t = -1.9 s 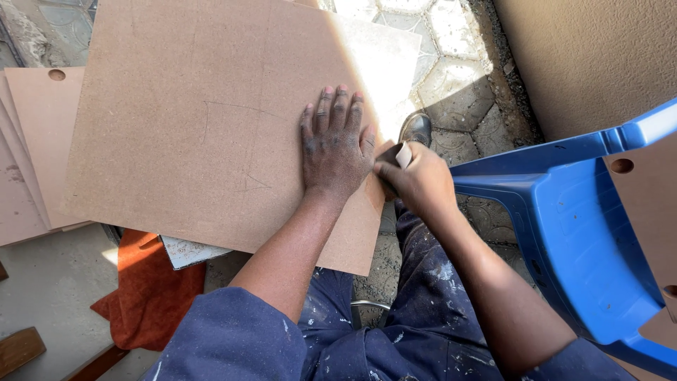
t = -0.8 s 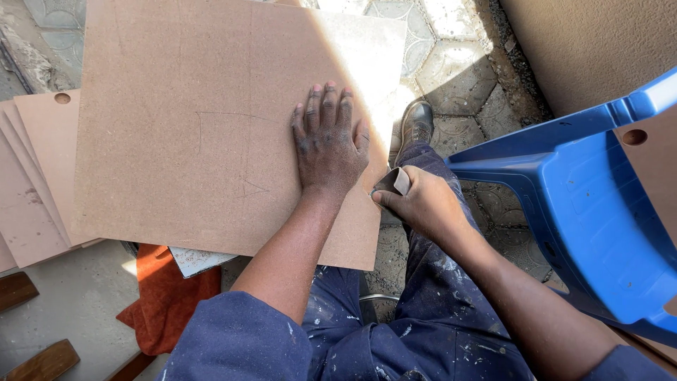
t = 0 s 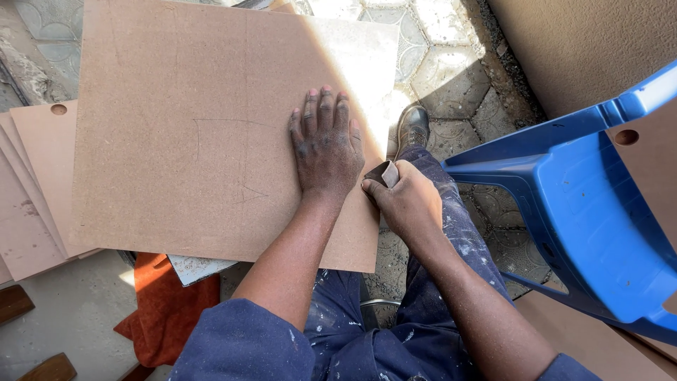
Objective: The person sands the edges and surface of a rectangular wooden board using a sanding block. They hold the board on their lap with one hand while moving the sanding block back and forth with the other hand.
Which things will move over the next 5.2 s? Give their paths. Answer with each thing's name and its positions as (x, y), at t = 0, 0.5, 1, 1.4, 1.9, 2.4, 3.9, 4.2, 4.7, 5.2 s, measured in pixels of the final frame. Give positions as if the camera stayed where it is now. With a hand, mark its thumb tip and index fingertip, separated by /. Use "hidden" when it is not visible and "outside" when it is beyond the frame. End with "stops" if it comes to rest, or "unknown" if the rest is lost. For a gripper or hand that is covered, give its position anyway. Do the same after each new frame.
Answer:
folded piece of sandpaper: (382, 178) (385, 100) (385, 176) (385, 129) (419, 185) (388, 214) (388, 184) (380, 183) (380, 188) (377, 189)
left hand: (354, 121)/(343, 98) (351, 116)/(340, 91) (352, 115)/(342, 90) (350, 116)/(340, 91) (365, 172)/(347, 139) (381, 185)/(385, 183) (345, 144)/(337, 121) (347, 143)/(337, 116) stops
right hand: (366, 181)/(389, 184) (374, 107)/(397, 100) (370, 180)/(393, 177) (366, 128)/(389, 127) (411, 174)/(410, 172) (374, 194)/(375, 192) (394, 182)/(388, 173) (377, 187)/(374, 181) (375, 178)/(381, 181) (374, 171)/(381, 180)

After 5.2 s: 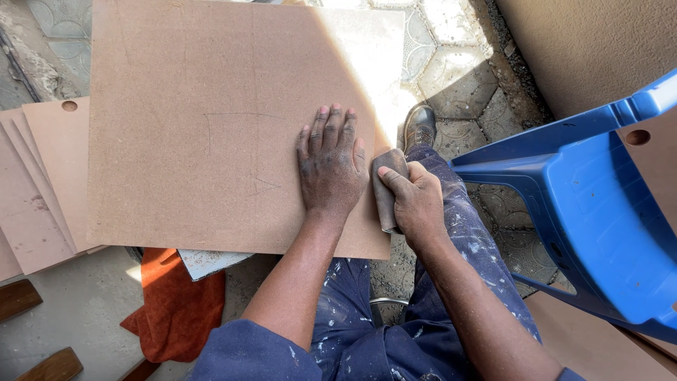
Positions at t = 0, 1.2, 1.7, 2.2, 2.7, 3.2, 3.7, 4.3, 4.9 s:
folded piece of sandpaper: (388, 186) (398, 177) (391, 186) (389, 187) (384, 185) (385, 192) (386, 188) (386, 127) (393, 115)
right hand: (386, 169)/(393, 178) (389, 166)/(399, 160) (390, 168)/(392, 171) (390, 163)/(389, 164) (389, 156)/(389, 163) (390, 165)/(388, 167) (386, 161)/(385, 161) (377, 124)/(384, 123) (407, 135)/(384, 126)

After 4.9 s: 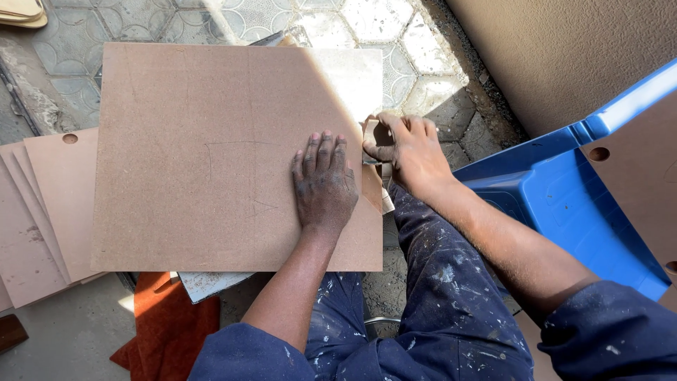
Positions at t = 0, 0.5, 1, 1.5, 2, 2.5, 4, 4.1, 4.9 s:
folded piece of sandpaper: (377, 141) (376, 142) (380, 160) (384, 188) (384, 192) (383, 162) (396, 210) (397, 201) (396, 182)
right hand: (391, 157)/(370, 150) (387, 158)/(367, 153) (391, 176)/(367, 169) (395, 208)/(377, 196) (393, 211)/(378, 204) (377, 166)/(380, 152) (383, 206)/(400, 196) (387, 191)/(404, 184) (403, 176)/(398, 175)

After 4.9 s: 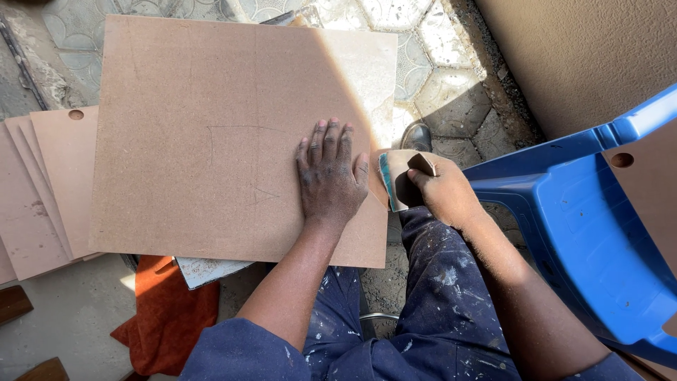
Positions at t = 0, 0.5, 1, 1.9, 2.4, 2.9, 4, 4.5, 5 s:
large rectangular MDF board with a notch: (244, 140) (245, 142) (243, 143) (241, 140) (240, 140) (240, 141) (242, 169) stops
folded piece of sandpaper: (404, 179) (392, 118) (393, 187) (390, 143) (391, 186) (394, 178) (384, 197) (381, 208) (398, 177)
left hand: (363, 154)/(349, 128) (361, 155)/(348, 129) (361, 155)/(350, 129) (363, 154)/(348, 127) (364, 157)/(349, 127) (369, 173)/(349, 126) (360, 190)/(352, 156) stops
right hand: (411, 172)/(407, 171) (381, 124)/(405, 118) (379, 194)/(403, 188) (372, 149)/(401, 139) (378, 191)/(405, 184) (376, 178)/(403, 173) (368, 195)/(396, 199) (360, 219)/(383, 214) (384, 178)/(414, 178)

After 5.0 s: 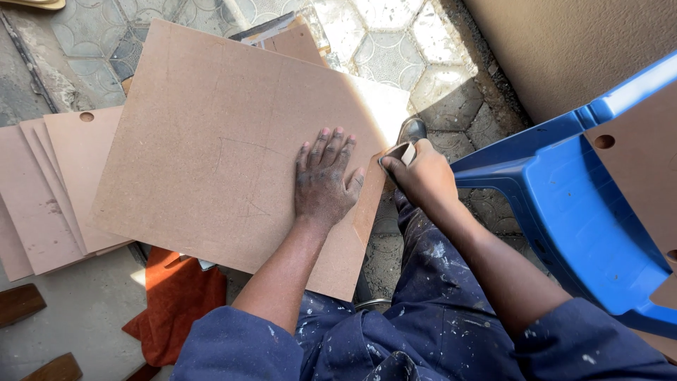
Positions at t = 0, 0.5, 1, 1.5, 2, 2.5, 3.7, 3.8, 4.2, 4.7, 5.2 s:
large rectangular MDF board with a notch: (252, 156) (253, 155) (255, 155) (258, 153) (258, 154) (260, 155) (277, 165) (260, 171) (255, 179) (251, 172) (262, 151)
folded piece of sandpaper: (397, 158) (416, 187) (388, 196) (396, 184) (399, 222) (399, 141) (382, 229) (374, 228) (354, 238) (362, 235) (353, 236)
left hand: (361, 169)/(353, 139) (371, 181)/(353, 138) (371, 176)/(356, 134) (374, 161)/(358, 130) (376, 172)/(357, 131) (370, 176)/(359, 134) (361, 228)/(381, 192) (362, 244)/(370, 198) (348, 258)/(356, 214) (356, 242)/(366, 230) (337, 214)/(341, 210)
right hand: (384, 158)/(411, 158) (422, 175)/(423, 170) (389, 180)/(425, 170) (389, 184)/(382, 174) (397, 208)/(389, 209) (394, 145)/(394, 128) (394, 253)/(385, 240) (389, 244)/(376, 232) (363, 258)/(352, 239) (380, 251)/(359, 218) (364, 262)/(350, 226)

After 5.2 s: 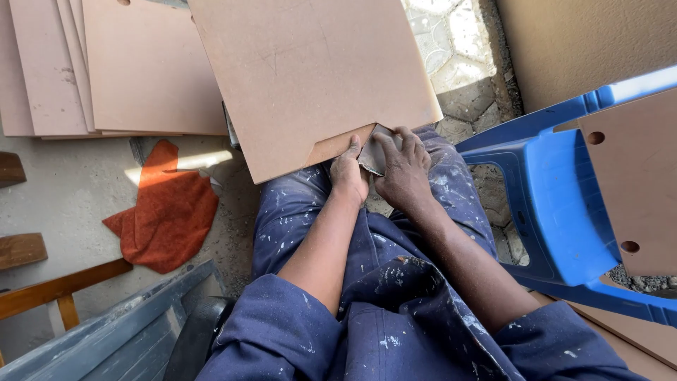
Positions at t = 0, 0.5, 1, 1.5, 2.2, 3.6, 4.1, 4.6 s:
large rectangular MDF board with a notch: (311, 55) (308, 65) (307, 62) (303, 50) (304, 42) (312, 51) (313, 53) (315, 59)
folded piece of sandpaper: (376, 150) (372, 157) (359, 151) (366, 159) (364, 159) (369, 154) (364, 153) (353, 160)
left hand: (362, 133)/(363, 136) (351, 138)/(359, 139) (347, 138)/(353, 143) (339, 142)/(349, 147) (351, 140)/(354, 141) (344, 156)/(354, 146) (342, 156)/(353, 148) (340, 148)/(350, 142)
right hand: (378, 178)/(375, 139) (374, 176)/(369, 149) (363, 170)/(358, 144) (370, 178)/(363, 157) (369, 180)/(363, 156) (368, 169)/(362, 155) (362, 167)/(357, 153) (352, 173)/(345, 157)

